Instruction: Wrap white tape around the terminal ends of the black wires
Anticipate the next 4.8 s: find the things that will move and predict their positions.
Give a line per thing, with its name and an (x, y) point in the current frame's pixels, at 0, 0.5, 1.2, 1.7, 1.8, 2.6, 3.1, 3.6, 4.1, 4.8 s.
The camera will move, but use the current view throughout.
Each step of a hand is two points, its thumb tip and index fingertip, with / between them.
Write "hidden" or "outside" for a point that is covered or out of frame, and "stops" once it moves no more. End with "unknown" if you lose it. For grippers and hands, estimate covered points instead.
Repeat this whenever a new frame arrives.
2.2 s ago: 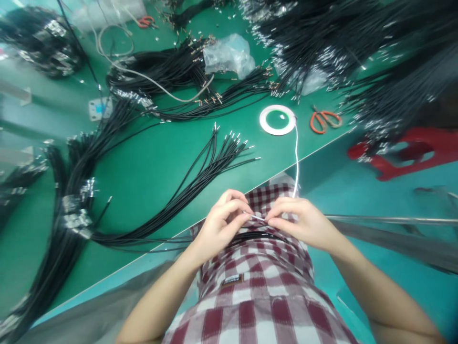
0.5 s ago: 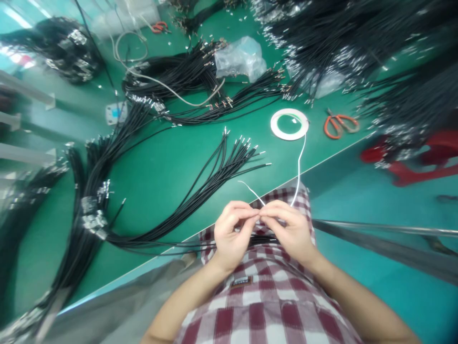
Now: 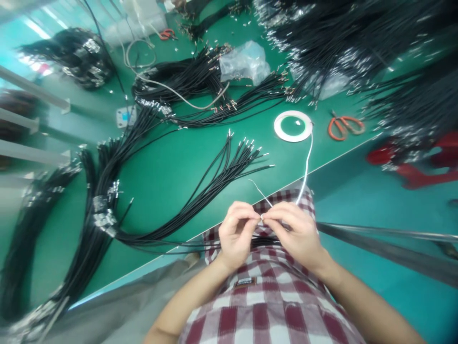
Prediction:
white tape strip: (306, 178) (311, 179) (319, 181) (318, 178) (318, 176) (327, 178) (326, 183) (315, 189) (312, 190) (308, 188)
black wire with metal terminal: hidden hidden (169, 229) (155, 237) (157, 236) (199, 252) (193, 250) (192, 251) (195, 251) (197, 251)
left hand: (254, 215)/(257, 217) (205, 197)/(208, 198) (213, 195)/(214, 194) (207, 203)/(205, 203) (214, 199)/(211, 204) (297, 223)/(298, 233) (271, 226)/(281, 238) (273, 231)/(278, 226) (272, 231)/(274, 224) (269, 230)/(269, 224)

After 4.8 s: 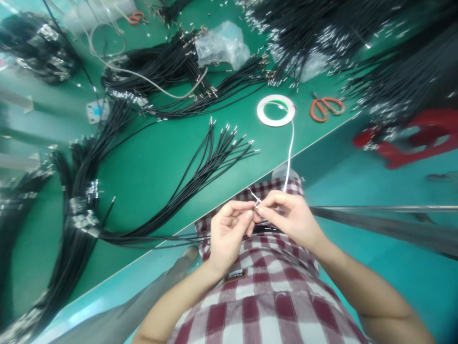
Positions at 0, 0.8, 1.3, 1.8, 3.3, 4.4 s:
white tape strip: (288, 167) (288, 166) (287, 166) (287, 169) (284, 166) (272, 164)
left hand: (253, 211)/(253, 206) (255, 210)/(255, 205) (253, 216)/(259, 205) (254, 213)/(254, 208) (248, 211)/(240, 208) (242, 209)/(238, 211)
right hand: (257, 208)/(258, 215) (255, 206)/(258, 213) (258, 205)/(261, 210) (258, 207)/(258, 215) (248, 203)/(248, 208) (242, 204)/(240, 207)

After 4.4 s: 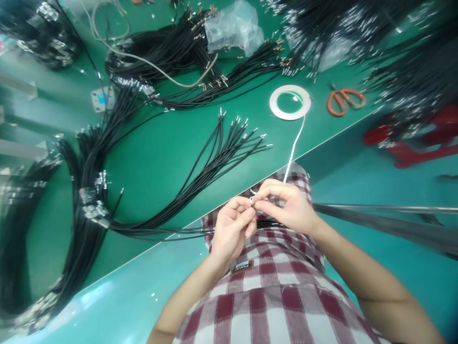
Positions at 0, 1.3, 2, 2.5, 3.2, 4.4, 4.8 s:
white tape strip: (291, 161) (296, 160) (307, 143) (310, 146) (306, 156) (301, 156) (303, 154)
black wire with metal terminal: hidden hidden (158, 221) (168, 227) (175, 231) stops
left hand: (257, 207)/(251, 208) (261, 206)/(269, 215) (201, 183)/(206, 180) (343, 230)/(345, 213) (256, 213)/(257, 199) (257, 202)/(257, 199) (254, 202)/(251, 191)
right hand: (257, 201)/(254, 205) (278, 179)/(277, 180) (304, 162)/(303, 163) (315, 158)/(313, 161) (268, 206)/(264, 211) (262, 203)/(253, 205) (264, 195)/(259, 198)

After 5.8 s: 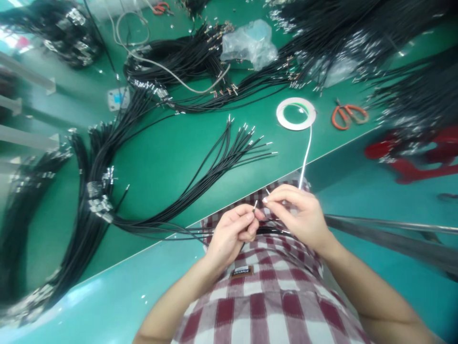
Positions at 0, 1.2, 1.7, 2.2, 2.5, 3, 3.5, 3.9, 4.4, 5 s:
white tape strip: (304, 166) (295, 170) (295, 170) (296, 170) (300, 173) (296, 172) (293, 170) (293, 170) (294, 170) (286, 167)
left hand: (258, 212)/(262, 216) (255, 218)/(258, 205) (252, 217)/(256, 207) (248, 212)/(247, 204) (245, 208)/(244, 203) (245, 208)/(244, 205) (248, 211)/(239, 203) (247, 207)/(243, 208) (247, 206)/(248, 212) (249, 213)/(248, 225)
right hand: (267, 202)/(263, 207) (257, 206)/(261, 212) (256, 205)/(259, 213) (253, 205)/(250, 212) (251, 207)/(251, 215) (250, 204)/(251, 212) (250, 203)/(251, 209) (250, 205)/(249, 208) (249, 204)/(248, 207) (247, 210)/(250, 215)

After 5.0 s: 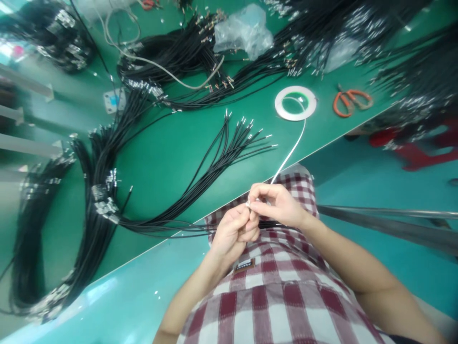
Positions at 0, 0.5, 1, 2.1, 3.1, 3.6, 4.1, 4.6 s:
white tape strip: (287, 159) (294, 156) (289, 153) (314, 148) (319, 155) (319, 159) (324, 161) (324, 166)
black wire with metal terminal: hidden hidden hidden (161, 216) (198, 207) (196, 210) (199, 208) (205, 210)
left hand: (252, 207)/(251, 219) (253, 208)/(249, 212) (249, 204)/(250, 215) (198, 167)/(198, 164) (311, 257)/(323, 256) (257, 210)/(259, 220) (260, 204)/(260, 211) (287, 216)/(280, 219)
right hand: (249, 205)/(252, 209) (253, 203)/(249, 206) (250, 205)/(250, 207) (298, 170)/(297, 172) (295, 174)/(294, 180) (281, 181)/(282, 187) (280, 197)/(275, 202) (285, 212)/(280, 216)

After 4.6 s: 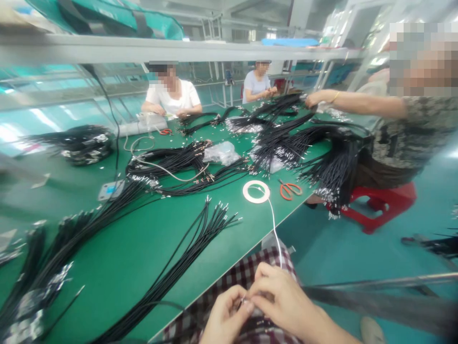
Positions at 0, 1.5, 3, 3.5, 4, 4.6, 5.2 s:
white tape strip: (277, 239) (261, 235) (256, 235) stops
black wire with metal terminal: (172, 305) (164, 292) (167, 296) (172, 293) (173, 293) stops
left hand: (255, 298)/(251, 305) (234, 285)/(236, 281) (235, 277)/(239, 288) (236, 283)/(236, 278) (236, 284)/(236, 277) (236, 295)/(237, 283) (235, 288)/(233, 280)
right hand: (254, 293)/(250, 300) (240, 285)/(232, 288) (249, 273)/(247, 278) (239, 282)/(239, 289) (238, 278)/(239, 287) (237, 279)/(240, 286) (237, 280)/(237, 289)

